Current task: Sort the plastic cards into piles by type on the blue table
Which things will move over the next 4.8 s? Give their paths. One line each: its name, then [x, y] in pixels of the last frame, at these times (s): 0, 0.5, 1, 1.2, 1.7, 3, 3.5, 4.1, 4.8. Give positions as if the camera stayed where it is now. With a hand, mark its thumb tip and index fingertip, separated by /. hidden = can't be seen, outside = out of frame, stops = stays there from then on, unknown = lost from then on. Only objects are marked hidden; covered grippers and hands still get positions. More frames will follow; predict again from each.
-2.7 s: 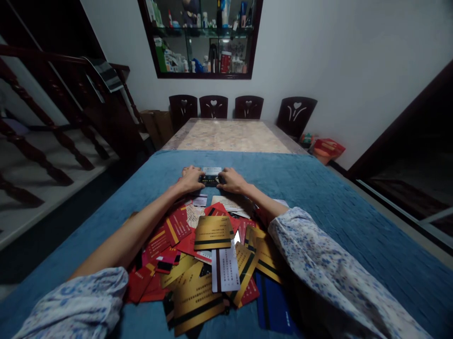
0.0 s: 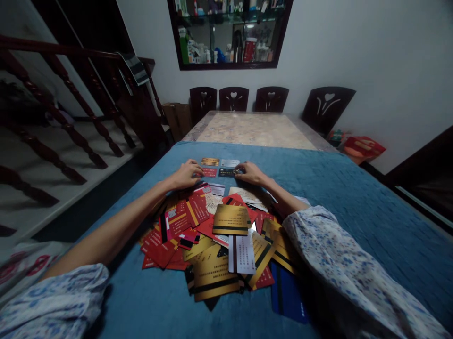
red card with gold print: [197, 187] [197, 187] [196, 188] [197, 189] [200, 191] [199, 189] [200, 188] [203, 186] [203, 178]
left hand: [200, 180]/[205, 180] [188, 186]/[193, 186] [186, 187]/[193, 189] [191, 188]/[196, 188] [191, 194]/[198, 196] [191, 196]/[198, 195] [186, 194]/[192, 196] [199, 186]/[203, 187] [196, 181]/[201, 179]
right hand: [236, 176]/[234, 170] [228, 174]/[222, 172] [203, 189]/[200, 185] [203, 191]/[200, 187] [206, 199]/[203, 192] [207, 189]/[211, 194] [212, 187]/[212, 191] [214, 188]/[210, 189] [213, 184]/[210, 181]

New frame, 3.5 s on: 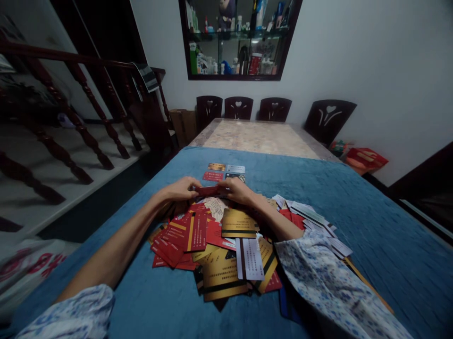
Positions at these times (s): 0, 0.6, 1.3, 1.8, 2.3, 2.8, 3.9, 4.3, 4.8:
red card with gold print: [208, 191] [211, 189] [211, 181] [211, 181] [215, 182] [213, 186] [212, 185] stops
left hand: [194, 196]/[199, 198] [207, 189]/[210, 190] [204, 184]/[209, 182] [212, 186]/[212, 180] [209, 184]/[209, 177] [205, 187]/[208, 182] [204, 188]/[208, 180] stops
right hand: [219, 191]/[219, 195] [221, 191]/[217, 192] [220, 187]/[217, 184] [220, 187]/[215, 188] [223, 184]/[216, 183] [222, 185]/[216, 181] [221, 193]/[217, 178] stops

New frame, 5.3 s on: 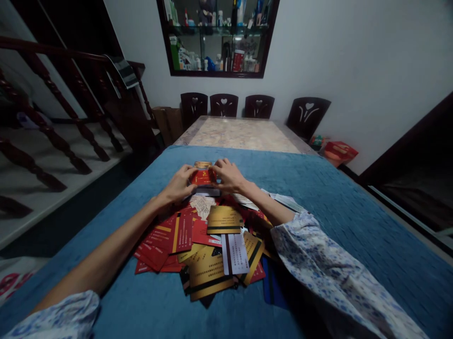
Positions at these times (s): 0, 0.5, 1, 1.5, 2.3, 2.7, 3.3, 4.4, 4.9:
red card with gold print: [202, 177] [227, 174] [243, 174] [243, 176] stops
left hand: [195, 185]/[201, 172] [218, 180]/[224, 170] [235, 180]/[236, 173] [235, 181]/[236, 176] [235, 180]/[237, 180] [229, 179]/[234, 176] [216, 183]/[222, 180] [202, 204]/[204, 200] [201, 193]/[198, 191]
right hand: [211, 183]/[209, 171] [235, 180]/[232, 169] [249, 181]/[247, 172] [248, 181]/[247, 176] [247, 181]/[246, 177] [247, 180]/[247, 176] [238, 172]/[234, 170] [208, 200]/[206, 198] [207, 195]/[206, 196]

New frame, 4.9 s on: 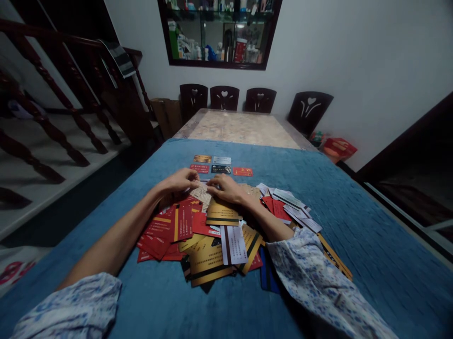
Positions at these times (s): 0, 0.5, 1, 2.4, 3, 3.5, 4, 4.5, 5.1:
beige card: [202, 189] [202, 188] [203, 187] [206, 183] [209, 180] [206, 170] [207, 173] [211, 181] [207, 176]
left hand: [200, 187]/[197, 185] [201, 182]/[197, 179] [199, 187]/[201, 181] [200, 178]/[193, 183] [199, 180]/[203, 181] [199, 175]/[204, 173] [208, 180]/[207, 174] [204, 177]/[204, 174] [203, 176]/[204, 175]
right hand: [207, 189]/[205, 189] [207, 195]/[204, 181] [209, 194]/[205, 182] [219, 184]/[216, 187] [221, 183]/[215, 182] [217, 181]/[213, 177] [217, 181]/[214, 178] [223, 178]/[214, 177] [219, 181]/[213, 171]

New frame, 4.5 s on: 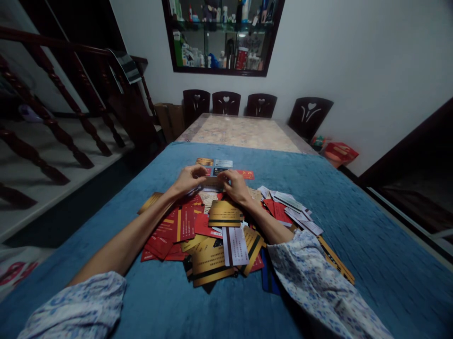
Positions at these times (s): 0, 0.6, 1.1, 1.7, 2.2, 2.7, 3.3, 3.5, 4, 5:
beige card: [213, 183] [210, 178] [217, 170] [232, 166] [239, 161] [243, 163] stops
left hand: [206, 179]/[207, 176] [205, 178]/[207, 177] [211, 172]/[213, 168] [225, 171]/[229, 161] [232, 166]/[235, 161] [237, 167]/[238, 163] [236, 167]/[238, 165] [235, 167]/[238, 166] [235, 167]/[237, 168] [202, 166]/[209, 167]
right hand: [225, 181]/[216, 179] [221, 184]/[215, 173] [227, 177]/[222, 165] [239, 171]/[238, 162] [246, 168]/[244, 162] [248, 168]/[245, 163] [249, 169]/[245, 165] [249, 169]/[245, 165] [249, 168]/[244, 166] [253, 167]/[248, 164]

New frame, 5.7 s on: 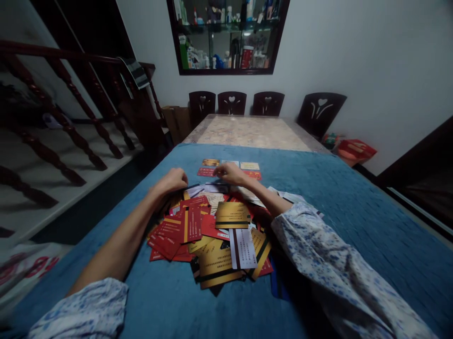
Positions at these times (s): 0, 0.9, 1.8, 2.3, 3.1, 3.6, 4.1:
left hand: [184, 187]/[186, 189] [188, 189]/[187, 190] [189, 185]/[188, 183] [188, 189]/[189, 185] [186, 189]/[190, 187] [187, 181]/[187, 184] [182, 182]/[189, 180]
right hand: [220, 175]/[212, 176] [202, 190]/[200, 192] [195, 185]/[199, 176] [199, 189]/[196, 180] [195, 186]/[197, 183] [198, 177]/[197, 182] [203, 179]/[196, 178]

